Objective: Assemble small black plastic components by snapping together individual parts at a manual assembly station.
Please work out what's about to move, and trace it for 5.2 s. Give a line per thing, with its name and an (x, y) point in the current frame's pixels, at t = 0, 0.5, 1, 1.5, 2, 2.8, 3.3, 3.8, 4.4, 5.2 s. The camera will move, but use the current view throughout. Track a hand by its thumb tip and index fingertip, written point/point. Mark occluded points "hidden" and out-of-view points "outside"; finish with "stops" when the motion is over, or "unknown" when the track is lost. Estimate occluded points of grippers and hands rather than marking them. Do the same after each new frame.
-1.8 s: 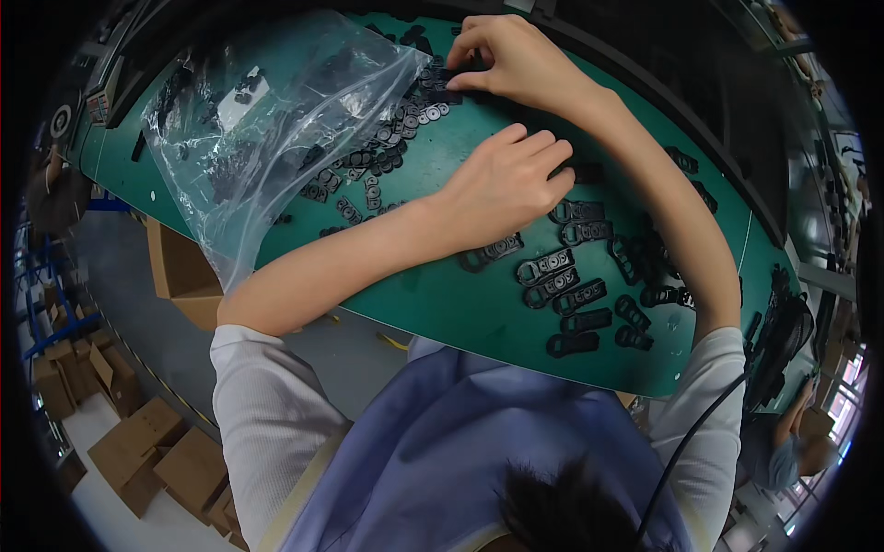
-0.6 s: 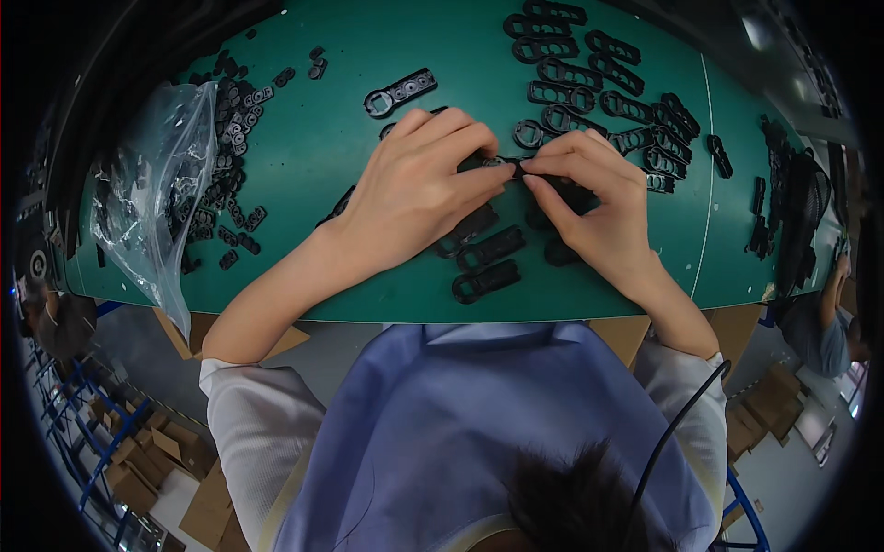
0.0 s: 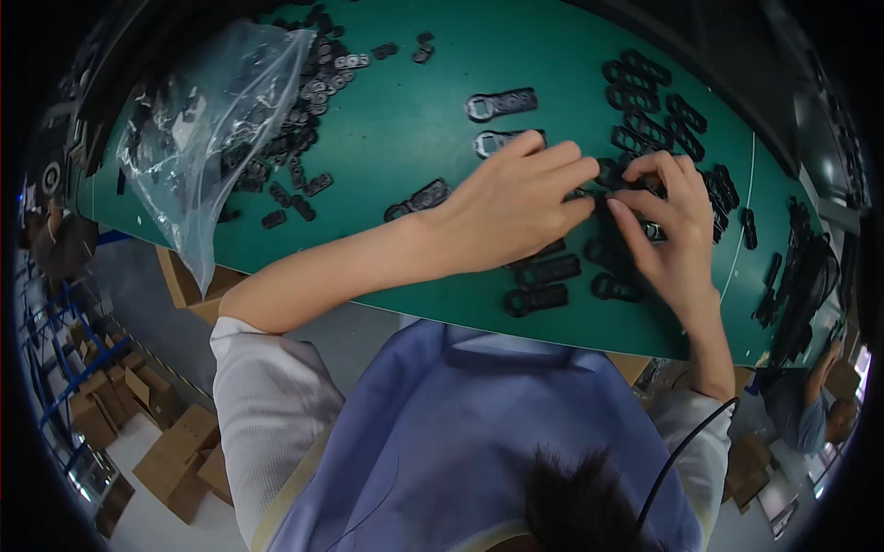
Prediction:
small black plastic insert: (601, 197) (593, 211) (585, 225) stops
small black plastic insert: hidden (356, 59) (650, 124) (592, 190) (596, 189) hidden hidden (597, 206) stops
small black plastic insert: hidden hidden hidden hidden hidden hidden (323, 41) (372, 6) (609, 175) (604, 147)
left hand: (558, 221)/(581, 204) (568, 222)/(578, 204) (584, 180)/(590, 168) (556, 209)/(555, 199) (553, 205)/(574, 190) (573, 215)/(579, 200) (586, 195)/(604, 177) (577, 187)/(585, 175) (563, 197)/(584, 181) (573, 201)/(592, 179)
right hand: (615, 200)/(618, 186) (361, 54)/(351, 45) (651, 131)/(654, 109) (606, 206)/(610, 190) (601, 206)/(608, 193) (370, 44)/(350, 40) (351, 53)/(344, 53) (401, 6)/(395, 1) (623, 202)/(622, 187) (627, 157)/(623, 139)

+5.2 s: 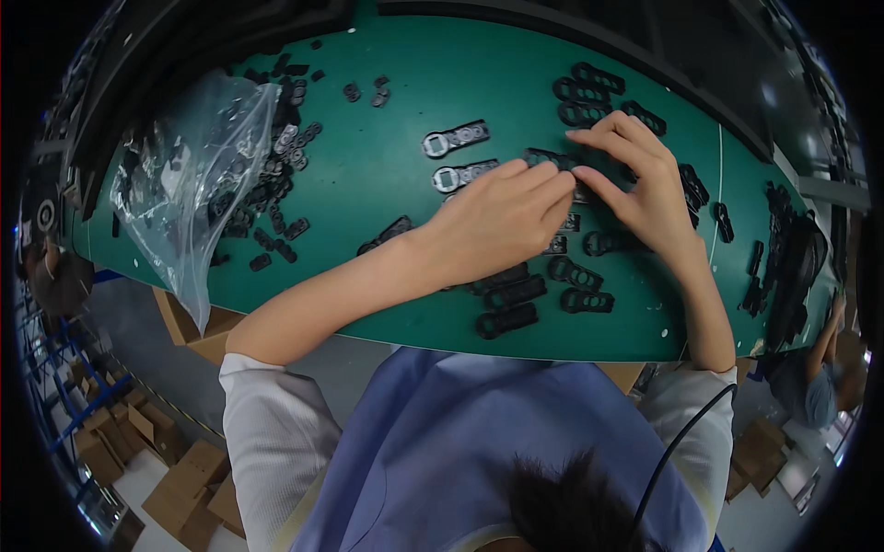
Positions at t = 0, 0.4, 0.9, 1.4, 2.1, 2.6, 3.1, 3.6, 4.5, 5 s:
small black plastic insert: (565, 163) hidden hidden hidden hidden hidden hidden hidden (575, 185) (575, 185)
small black plastic insert: hidden hidden hidden (307, 119) (527, 131) (537, 134) (541, 130) (542, 121) (545, 102) (545, 102)
small black plastic insert: hidden hidden hidden hidden hidden hidden hidden hidden (611, 243) (574, 264)
left hand: (539, 220)/(555, 196) (551, 217)/(556, 204) (551, 225)/(563, 201) (553, 221)/(568, 197) (513, 138)/(521, 118) (511, 146)/(518, 132) (513, 143)/(513, 135) (538, 136)/(543, 121) (532, 268)/(547, 252) (535, 284)/(557, 269)
right hand: (589, 170)/(583, 153) (553, 110)/(535, 90) (500, 102)/(484, 77) (337, 113)/(328, 99) (549, 143)/(546, 127) (563, 150)/(561, 135) (567, 145)/(564, 130) (331, 127)/(309, 136) (620, 258)/(626, 244) (578, 279)/(583, 270)

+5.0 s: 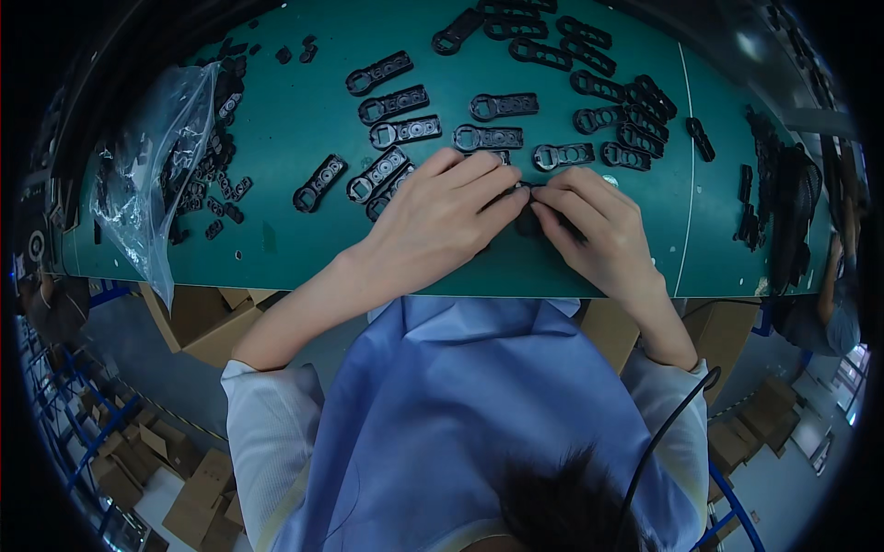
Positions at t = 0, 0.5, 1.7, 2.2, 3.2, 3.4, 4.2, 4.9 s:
pile of small black plastic inserts: (211, 166) (211, 166) (211, 166) (211, 166) (211, 166) (211, 162) (253, 168) (252, 155)
small black plastic insert: (529, 189) (541, 190) hidden (547, 189) stops
small black plastic insert: hidden hidden (487, 258) (562, 225) stops
small black plastic insert: hidden hidden hidden hidden hidden hidden (265, 156) (605, 103)
left hand: (490, 218)/(511, 198) (491, 221)/(513, 194) (508, 268)/(504, 263) (514, 252)/(530, 229) (412, 214)/(416, 198) (220, 218)/(202, 208) (228, 172)/(221, 141) (473, 202)/(501, 174)
right hand: (540, 209)/(541, 195) (567, 203)/(564, 189) (500, 258)/(504, 223) (576, 244)/(582, 232) (307, 109)/(297, 89) (248, 86)/(231, 54) (297, 144)/(295, 131) (603, 113)/(597, 83)

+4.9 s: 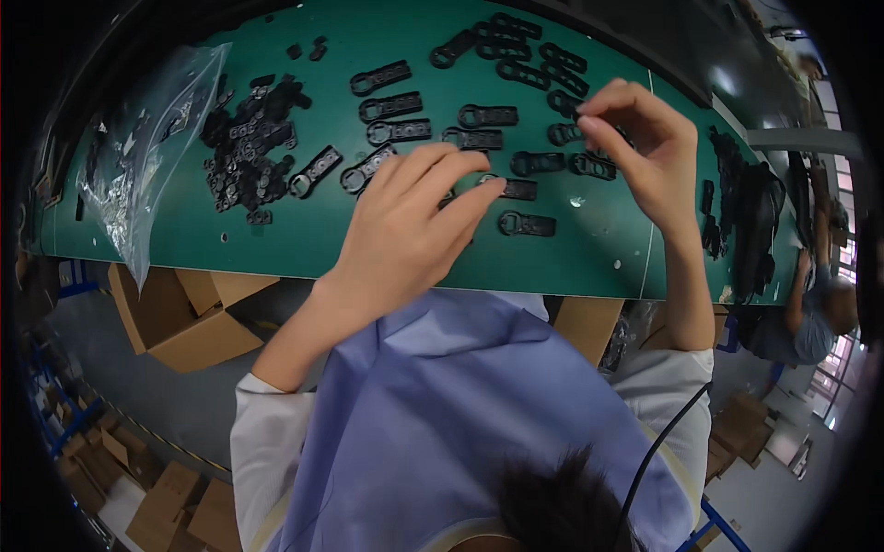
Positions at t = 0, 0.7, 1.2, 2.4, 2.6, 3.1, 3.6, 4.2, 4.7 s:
small black plastic insert: (580, 117) (541, 160) (545, 166) stops
small black plastic insert: hidden hidden hidden (536, 86) (552, 69) (557, 48) (527, 81) (537, 63) (527, 80)
left hand: (459, 202)/(487, 176) (491, 198)/(521, 172) (490, 202)/(516, 177) (526, 84)/(535, 103) (535, 54)/(540, 60) (538, 43)/(539, 45) (498, 93)/(511, 80) (531, 59)/(531, 61) (499, 84)/(510, 73)
right hand: (578, 127)/(574, 102) (546, 180)/(546, 167) (567, 185)/(565, 173) (547, 110)/(545, 88) (560, 95)/(564, 71) (566, 65)/(571, 49) (537, 97)/(536, 85) (533, 82)/(539, 66) (539, 90)/(544, 82)

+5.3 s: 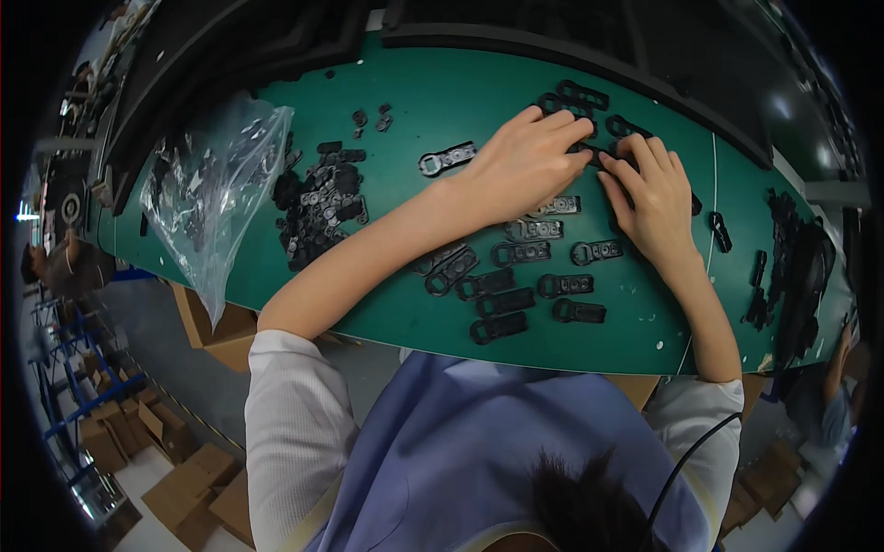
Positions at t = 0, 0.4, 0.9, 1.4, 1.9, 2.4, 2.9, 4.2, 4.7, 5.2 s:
small black plastic insert: (595, 155) (594, 161) (593, 171) (591, 181) stops
small black plastic insert: hidden hidden (341, 134) (637, 124) (597, 126) (570, 124) (572, 122) (582, 143) stops
left hand: (572, 170)/(585, 156) (579, 162)/(593, 133) (577, 181)/(594, 143) (588, 162)/(583, 156) (571, 117)/(560, 123) (543, 139)/(546, 127) (538, 134)/(555, 121) (583, 75)/(592, 102) (572, 93)/(578, 117) (559, 100)/(544, 110)
right hand: (607, 167)/(611, 158) (433, 119)/(421, 108) (356, 142)/(334, 126) (630, 127)/(635, 121) (610, 146)/(609, 132) (581, 137)/(585, 128) (594, 135)/(591, 123) (598, 91)/(603, 73) (602, 107)/(597, 94) (605, 90)/(595, 80)

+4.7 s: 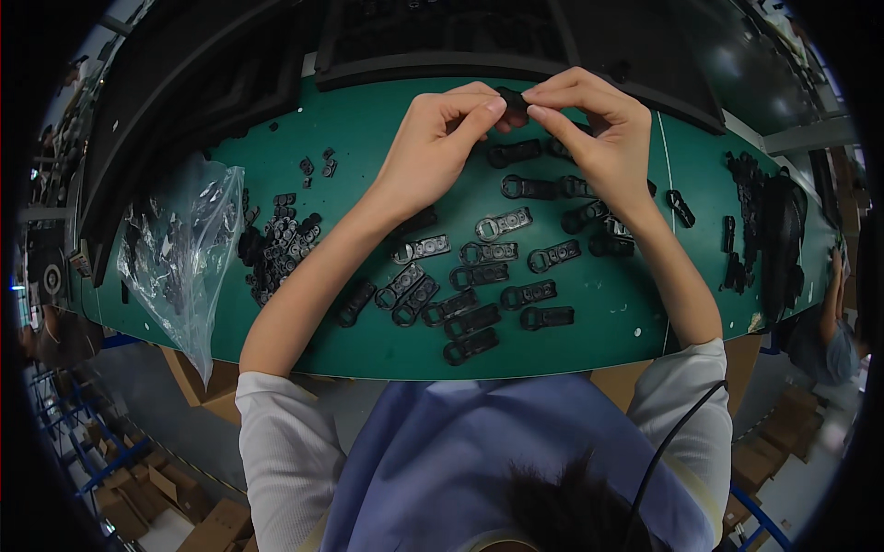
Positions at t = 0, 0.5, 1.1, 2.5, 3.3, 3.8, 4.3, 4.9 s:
small black plastic insert: (514, 102) (527, 89) (524, 101) (509, 123) stops
small black plastic insert: hidden hidden hidden hidden hidden (477, 50) (515, 89) (520, 98)
left hand: (503, 105)/(515, 127) (494, 114)/(482, 126) (490, 128)/(481, 114) (486, 138)/(497, 125) (385, 54)/(391, 48) (491, 58)/(498, 78) (506, 98)/(504, 85) (508, 110)/(504, 100)
right hand: (535, 113)/(528, 101) (537, 95)/(525, 87) (529, 97)/(518, 96) (527, 133)/(525, 122) (450, 104)/(433, 92) (489, 46)/(487, 37) (535, 88)/(531, 82) (540, 107)/(539, 94)

